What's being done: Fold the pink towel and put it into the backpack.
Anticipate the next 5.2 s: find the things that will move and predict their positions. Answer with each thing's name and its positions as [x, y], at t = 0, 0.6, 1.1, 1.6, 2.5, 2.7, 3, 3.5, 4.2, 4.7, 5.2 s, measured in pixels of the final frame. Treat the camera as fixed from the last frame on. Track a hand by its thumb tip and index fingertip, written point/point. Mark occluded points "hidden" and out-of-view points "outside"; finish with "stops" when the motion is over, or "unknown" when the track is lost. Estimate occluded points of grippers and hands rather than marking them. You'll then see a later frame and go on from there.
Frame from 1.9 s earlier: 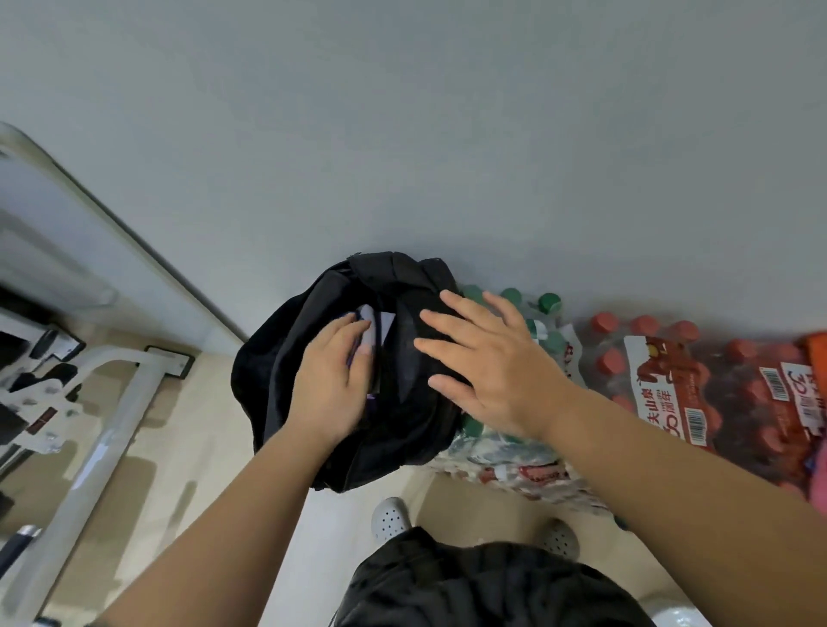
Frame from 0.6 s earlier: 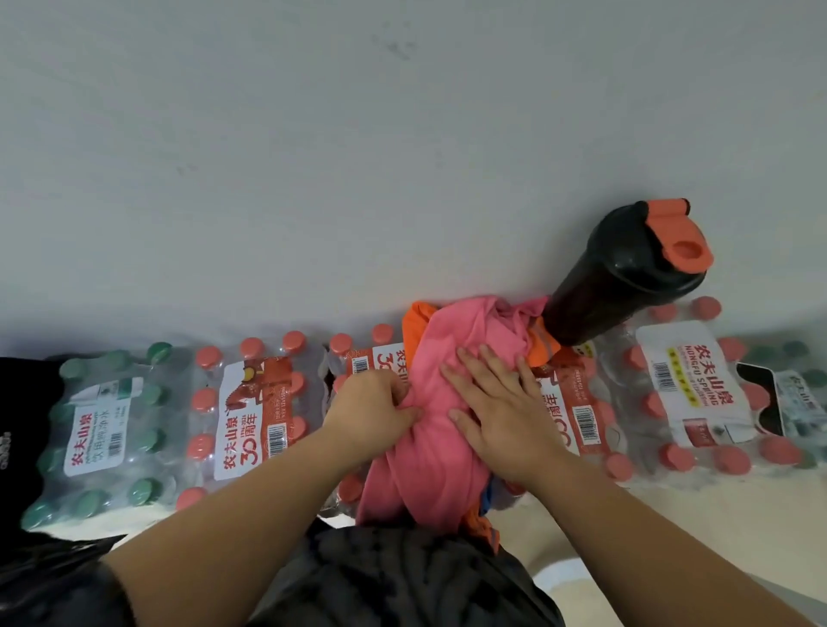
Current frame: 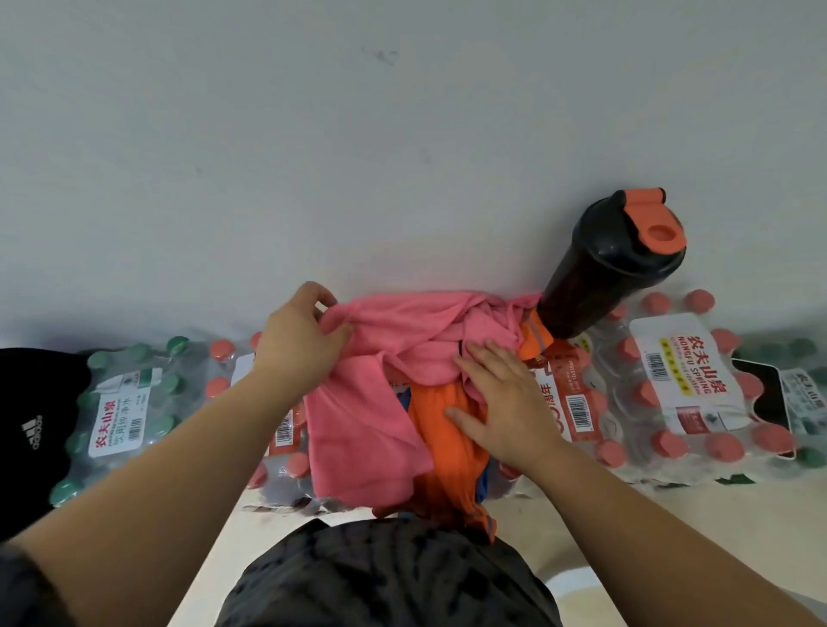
pink towel: [385, 372] [378, 375] [318, 435] [175, 567] [252, 555] [283, 536] [297, 481] [358, 410] [342, 406] [351, 395] [282, 416]
left hand: [349, 326]/[335, 310] [330, 402]/[343, 388] [283, 386]/[284, 387] outside [51, 549]/[69, 539] [96, 525]/[106, 518] [108, 445]/[120, 435] [225, 338]/[233, 329] [201, 455]/[169, 427] [184, 479]/[182, 472] [62, 362]/[49, 376]
right hand: [449, 406]/[458, 356] [448, 346]/[437, 315] [291, 380]/[271, 374] [247, 551]/[247, 546] [386, 576]/[383, 579] [414, 544]/[406, 548] [448, 425]/[446, 429] [445, 311]/[444, 309] [343, 409]/[355, 351] [264, 466]/[267, 405] [224, 442]/[263, 393]

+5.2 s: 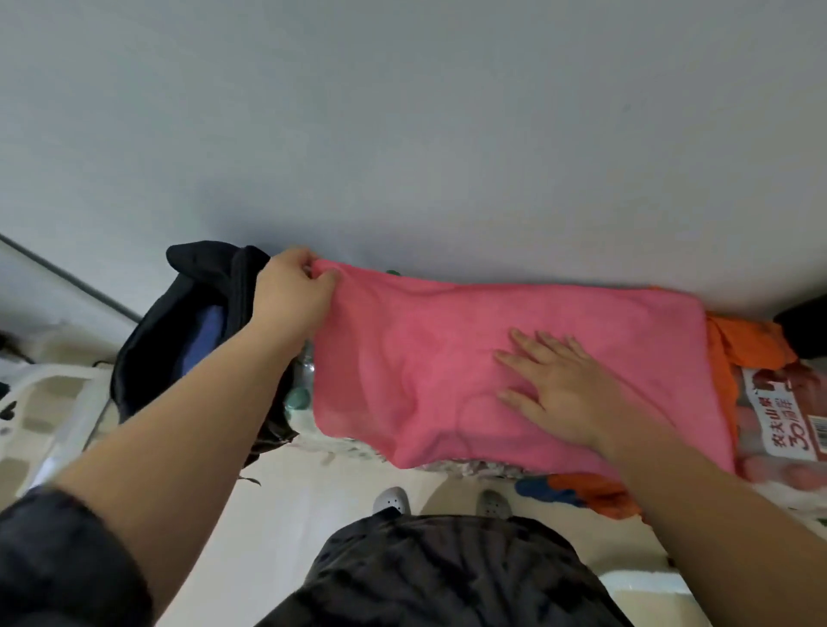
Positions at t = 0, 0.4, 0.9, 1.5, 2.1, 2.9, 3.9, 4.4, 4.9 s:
pink towel: [510, 372] [511, 372] [506, 376] [498, 363] [545, 375] [629, 372] [638, 381] [617, 391] [621, 405]
left hand: [330, 273]/[324, 285] [362, 325]/[364, 321] [373, 368]/[356, 325] [339, 402]/[341, 386] [523, 410]/[526, 379] [645, 437]/[654, 395] [679, 410]/[680, 397] [588, 413]/[543, 356] [550, 375]/[522, 348]
right hand: [502, 387]/[495, 346] [368, 358]/[366, 309] [384, 340]/[387, 311] [385, 286]/[385, 258] [562, 261]/[546, 255] [622, 303]/[617, 271] [693, 356]/[703, 315] [643, 429]/[644, 361] [701, 316]/[698, 302]

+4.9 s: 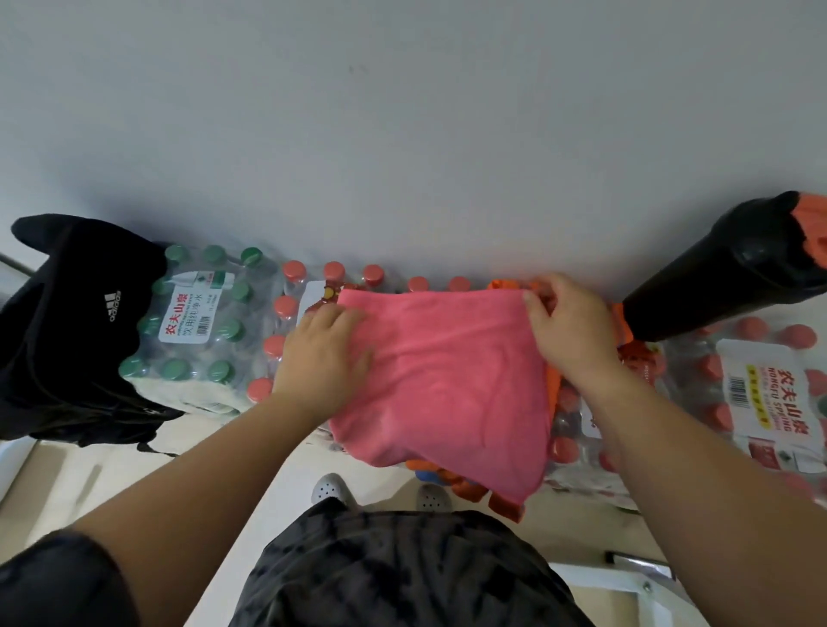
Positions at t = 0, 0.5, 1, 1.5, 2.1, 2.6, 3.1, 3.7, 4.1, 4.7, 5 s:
pink towel: [442, 381] [439, 381] [394, 412] [200, 473] [171, 478] [245, 377] [274, 344] [257, 314] [269, 326] [257, 329] [271, 330]
left hand: [365, 349]/[355, 324] [349, 315]/[357, 311] [275, 351]/[266, 335] [92, 408]/[80, 398] [83, 407]/[75, 382] [157, 299]/[159, 303] [182, 264]/[185, 262] [173, 271]/[179, 267] [163, 363]/[158, 362] [199, 312]/[198, 316] [247, 333]/[239, 285]
right hand: [527, 293]/[534, 280] [524, 305]/[525, 300] [507, 344]/[514, 336] [340, 471]/[350, 475] [315, 454]/[310, 433] [357, 323]/[356, 327] [367, 273]/[364, 273] [365, 278]/[360, 272] [357, 370]/[353, 366] [285, 305]/[312, 300] [268, 340]/[294, 287]

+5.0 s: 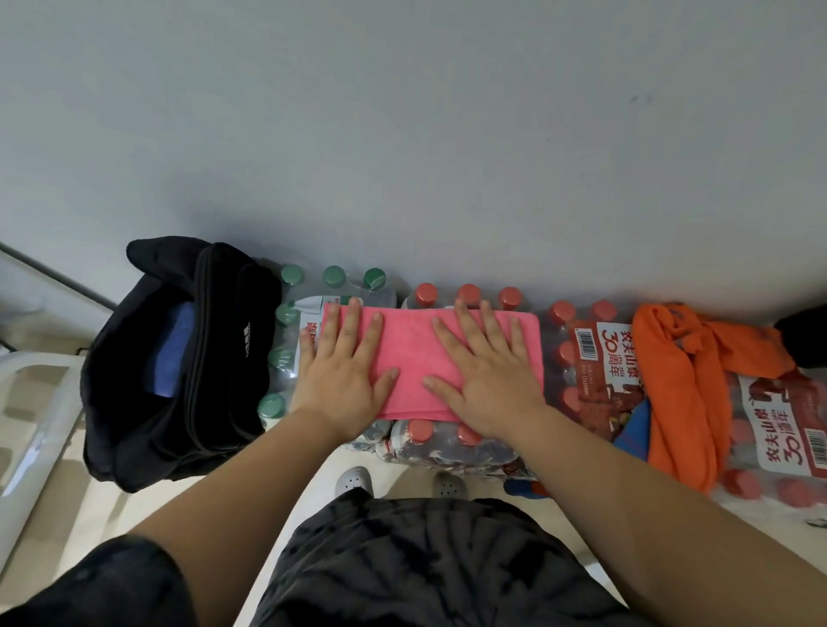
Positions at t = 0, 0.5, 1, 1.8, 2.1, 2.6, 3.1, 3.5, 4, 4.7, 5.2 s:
pink towel: [420, 362] [420, 362] [419, 362] [426, 365] [428, 361] [497, 367] [512, 363] [499, 364] [482, 367] [466, 384] [467, 379]
left hand: [394, 366]/[373, 312] [386, 363]/[354, 308] [367, 368]/[352, 326] [352, 371]/[357, 334] [356, 361]/[355, 320] [491, 357]/[503, 304] [501, 370]/[518, 320] [553, 405]/[532, 328] [477, 390]/[435, 331] [437, 353]/[434, 327] [451, 363]/[444, 337]
right hand: [426, 375]/[440, 315] [444, 368]/[471, 307] [414, 383]/[432, 321] [414, 382]/[432, 321] [416, 380]/[432, 320] [516, 367]/[501, 354] [542, 377]/[525, 392] [562, 378]/[551, 358] [495, 358]/[481, 311] [500, 404]/[494, 357] [481, 377]/[466, 311]

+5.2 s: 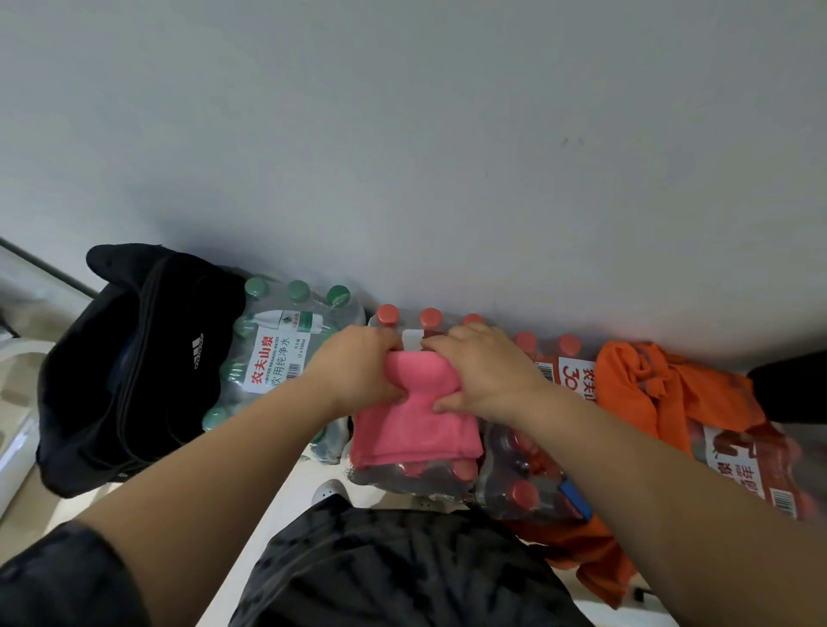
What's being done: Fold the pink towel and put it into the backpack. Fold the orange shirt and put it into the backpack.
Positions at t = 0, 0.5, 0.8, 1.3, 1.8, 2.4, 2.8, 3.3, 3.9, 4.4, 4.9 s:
pink towel: [416, 407] [422, 373] [422, 384] [441, 381] [412, 393] [54, 364] [71, 370] [132, 358] [191, 339] [193, 341] [109, 348]
black backpack: [133, 368] [133, 368] [133, 368] [133, 368] [133, 368] [133, 368] [154, 368] [167, 366] [173, 364] [172, 363] [172, 343]
left hand: [401, 389]/[397, 361] [408, 402]/[399, 354] [404, 443]/[398, 388] [436, 383]/[429, 333] [408, 405]/[419, 322] [35, 367]/[43, 314] [70, 372]/[74, 341] [120, 374]/[138, 332] [185, 357]/[194, 316] [191, 351]/[199, 311] [73, 349]/[94, 337]
right hand: [431, 406]/[424, 337] [440, 403]/[439, 353] [450, 429]/[443, 382] [451, 378]/[449, 355] [432, 383]/[433, 332] [50, 313]/[70, 269] [139, 359]/[148, 311] [173, 350]/[173, 292] [185, 355]/[183, 299] [173, 354]/[184, 302] [153, 366]/[165, 315]

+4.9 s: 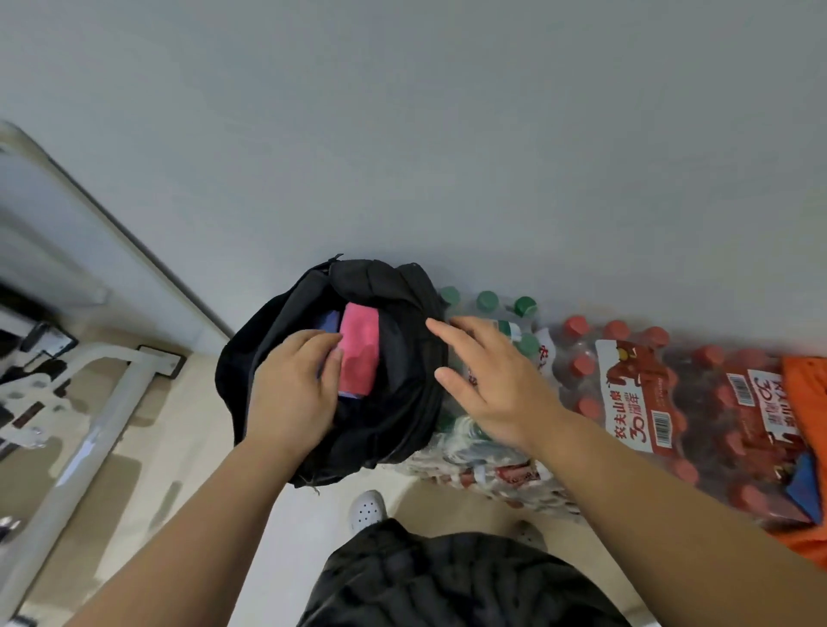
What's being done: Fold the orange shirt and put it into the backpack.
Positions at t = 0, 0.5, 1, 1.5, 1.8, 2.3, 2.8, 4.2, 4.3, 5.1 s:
orange shirt: [810, 427] [810, 427] [810, 427] [817, 460] outside outside outside [669, 535] [667, 533] [737, 511]
left hand: [335, 348]/[338, 338] [667, 412]/[633, 370] [825, 465]/[806, 411] [817, 413]/[798, 387] outside outside outside [670, 464]/[633, 442] [626, 474]/[602, 441] [651, 365]/[664, 388]
right hand: [439, 366]/[432, 318] [680, 415]/[659, 387] outside outside outside outside outside [813, 497]/[811, 501] [806, 505]/[801, 492] outside

